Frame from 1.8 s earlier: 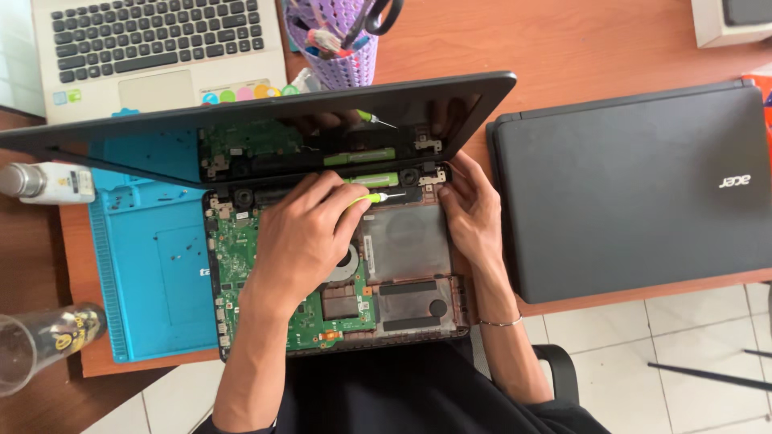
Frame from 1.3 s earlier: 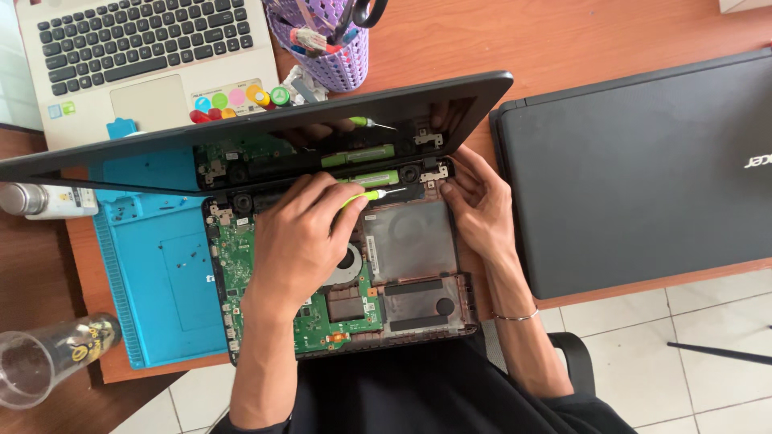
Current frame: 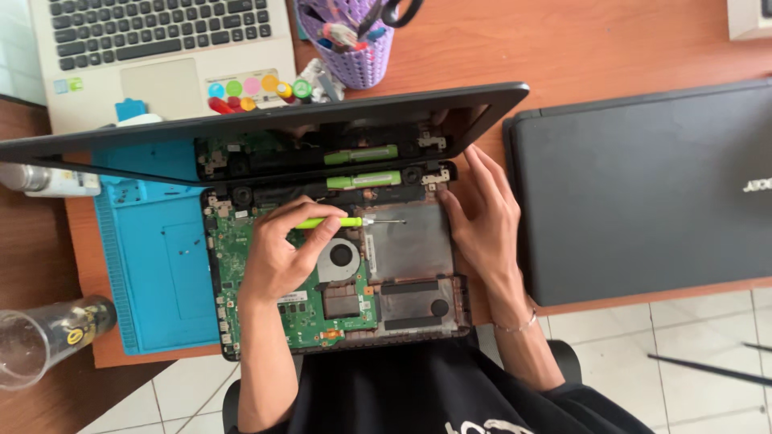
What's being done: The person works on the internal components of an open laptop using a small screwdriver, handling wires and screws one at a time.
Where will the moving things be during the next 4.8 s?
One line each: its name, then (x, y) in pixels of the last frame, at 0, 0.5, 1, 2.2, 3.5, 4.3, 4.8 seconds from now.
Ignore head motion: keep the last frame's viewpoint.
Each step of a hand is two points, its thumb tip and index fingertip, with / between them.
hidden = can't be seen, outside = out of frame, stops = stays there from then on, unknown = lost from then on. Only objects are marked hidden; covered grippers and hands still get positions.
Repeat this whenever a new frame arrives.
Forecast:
small lime-green screwdriver: (351, 222) (359, 224) (362, 224) (401, 209) (377, 194) (369, 205) (374, 204)
left hand: (340, 222)/(342, 215) (347, 222)/(347, 216) (350, 223)/(350, 216) (403, 215)/(389, 208) (373, 194)/(360, 198) (366, 205)/(353, 209) (369, 205)/(358, 208)
right hand: (443, 193)/(467, 144) (411, 240)/(414, 218) (418, 228)/(414, 217) (428, 213)/(428, 199) (421, 210)/(423, 194) (435, 212)/(436, 203) (432, 212)/(432, 203)

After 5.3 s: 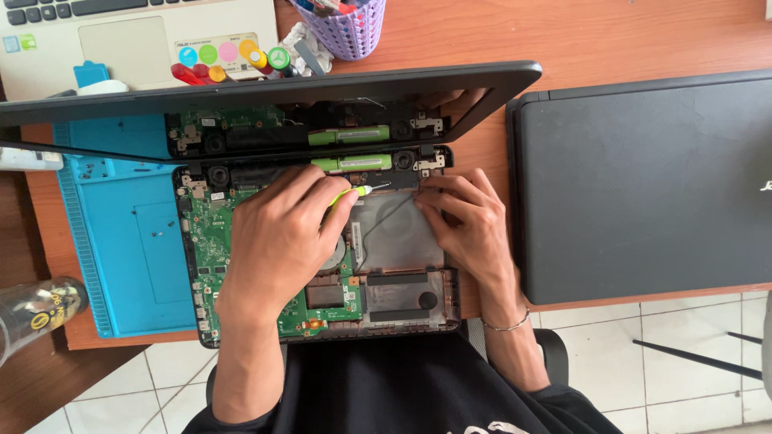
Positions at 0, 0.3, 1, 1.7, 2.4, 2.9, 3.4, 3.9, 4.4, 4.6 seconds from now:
small lime-green screwdriver: (358, 190) (358, 190) (352, 191) (361, 192) (382, 175) (392, 171) (399, 171) (400, 178) (394, 171) (392, 172)
thin black laptop wire: (385, 216) (381, 211) (375, 204) (381, 207) (387, 214) (392, 219) (394, 219) (397, 224) stops
left hand: (352, 193)/(341, 194) (352, 192)/(341, 194) (349, 191)/(337, 195) (354, 192)/(343, 194) (379, 175)/(364, 177) (390, 172)/(376, 170) (396, 173)/(381, 171) (395, 177)/(379, 176) stops

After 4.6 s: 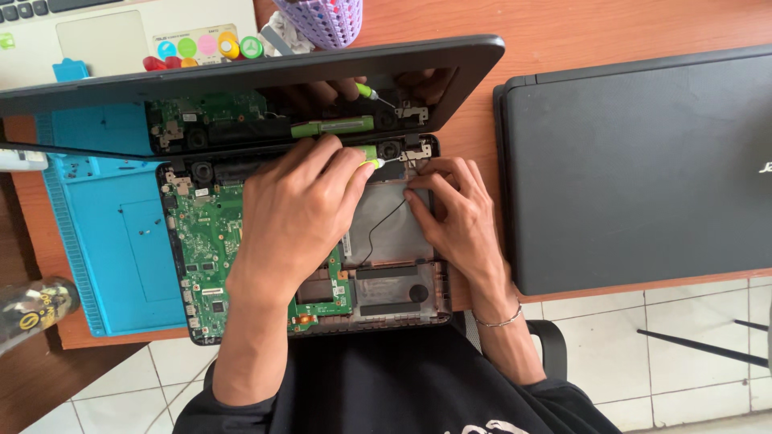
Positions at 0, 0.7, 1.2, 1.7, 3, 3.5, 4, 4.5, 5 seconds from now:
small lime-green screwdriver: (373, 163) (371, 164) (361, 166) (362, 162) (368, 173) (348, 181) (352, 181) (329, 184) (334, 188)
thin black laptop wire: (385, 218) (387, 219) (372, 200) (374, 201) (376, 216) (373, 211) stops
left hand: (371, 166)/(355, 169) (368, 166)/(353, 168) (355, 172)/(345, 165) (361, 169)/(352, 163) (366, 173)/(348, 178) (341, 183)/(336, 181) (345, 185)/(340, 178) (320, 184)/(318, 180) (325, 189)/(321, 186)
right hand: (409, 194)/(415, 184) (409, 194)/(416, 185) (408, 186)/(418, 176) (400, 183)/(412, 169) (410, 179)/(411, 164) (404, 180)/(398, 157) (402, 180)/(395, 161) (398, 182)/(396, 164) (388, 189)/(392, 167)

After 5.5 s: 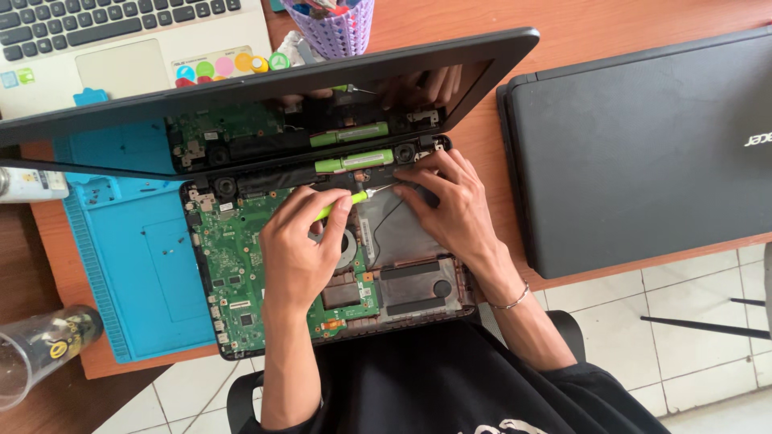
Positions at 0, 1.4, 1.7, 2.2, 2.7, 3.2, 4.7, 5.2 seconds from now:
small lime-green screwdriver: (357, 198) (313, 233) (243, 268) (172, 299) (214, 278) (261, 255) hidden hidden
thin black laptop wire: (388, 215) hidden (407, 201) (407, 201) (407, 201) (407, 201) (407, 201) hidden
left hand: (349, 198)/(345, 194) (315, 235)/(308, 228) (242, 272)/(230, 265) (171, 310)/(161, 301) (193, 313)/(186, 261) (255, 272)/(254, 240) (407, 179)/(406, 176) (425, 159)/(428, 150)
right hand: (396, 191)/(400, 174) (377, 216)/(374, 207) (318, 253)/(301, 208) (269, 268)/(249, 238) (349, 224)/(341, 199) (448, 188)/(448, 164) (448, 167)/(468, 126) (453, 134)/(442, 120)

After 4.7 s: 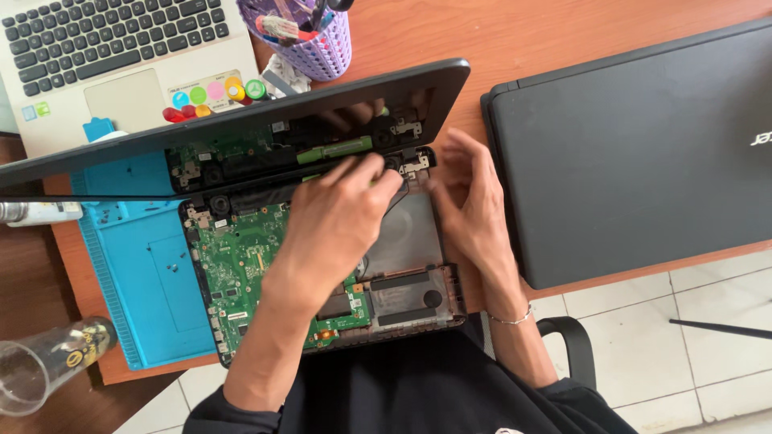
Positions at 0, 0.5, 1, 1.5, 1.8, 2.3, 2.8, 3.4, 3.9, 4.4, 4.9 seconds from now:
left hand: (385, 194)/(384, 192) (405, 173)/(407, 164) (403, 171)/(405, 163) (407, 171)/(405, 163) (415, 167)/(412, 162) (409, 176)/(409, 163) (405, 174)/(404, 162) stops
right hand: (432, 179)/(449, 138) (437, 146)/(426, 132) (440, 151)/(423, 130) (432, 153)/(425, 128) (425, 155)/(426, 128) (434, 154)/(429, 131) (431, 154)/(428, 128) (435, 155)/(431, 127) (433, 154)/(429, 129) (430, 152)/(428, 128) (436, 155)/(428, 129)

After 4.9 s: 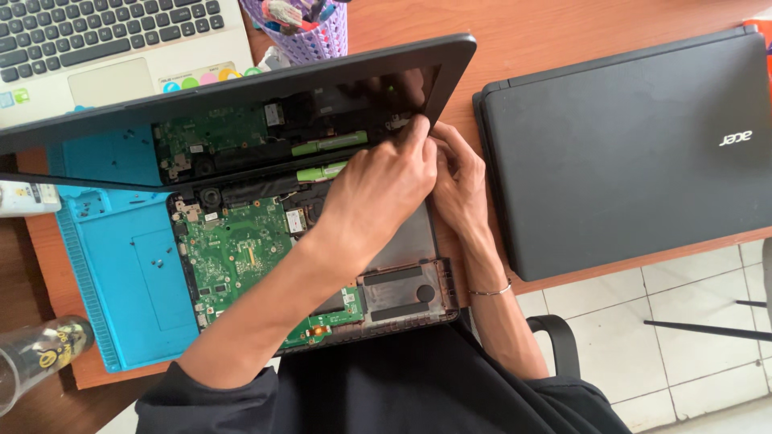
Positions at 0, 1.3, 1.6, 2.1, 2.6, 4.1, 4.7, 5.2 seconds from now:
left hand: (407, 160)/(405, 154) (399, 164)/(396, 161) (398, 165)/(397, 161) (397, 164)/(397, 159) (393, 162)/(391, 152) (400, 168)/(387, 159) (378, 175)/(374, 171) (375, 172)/(373, 169)

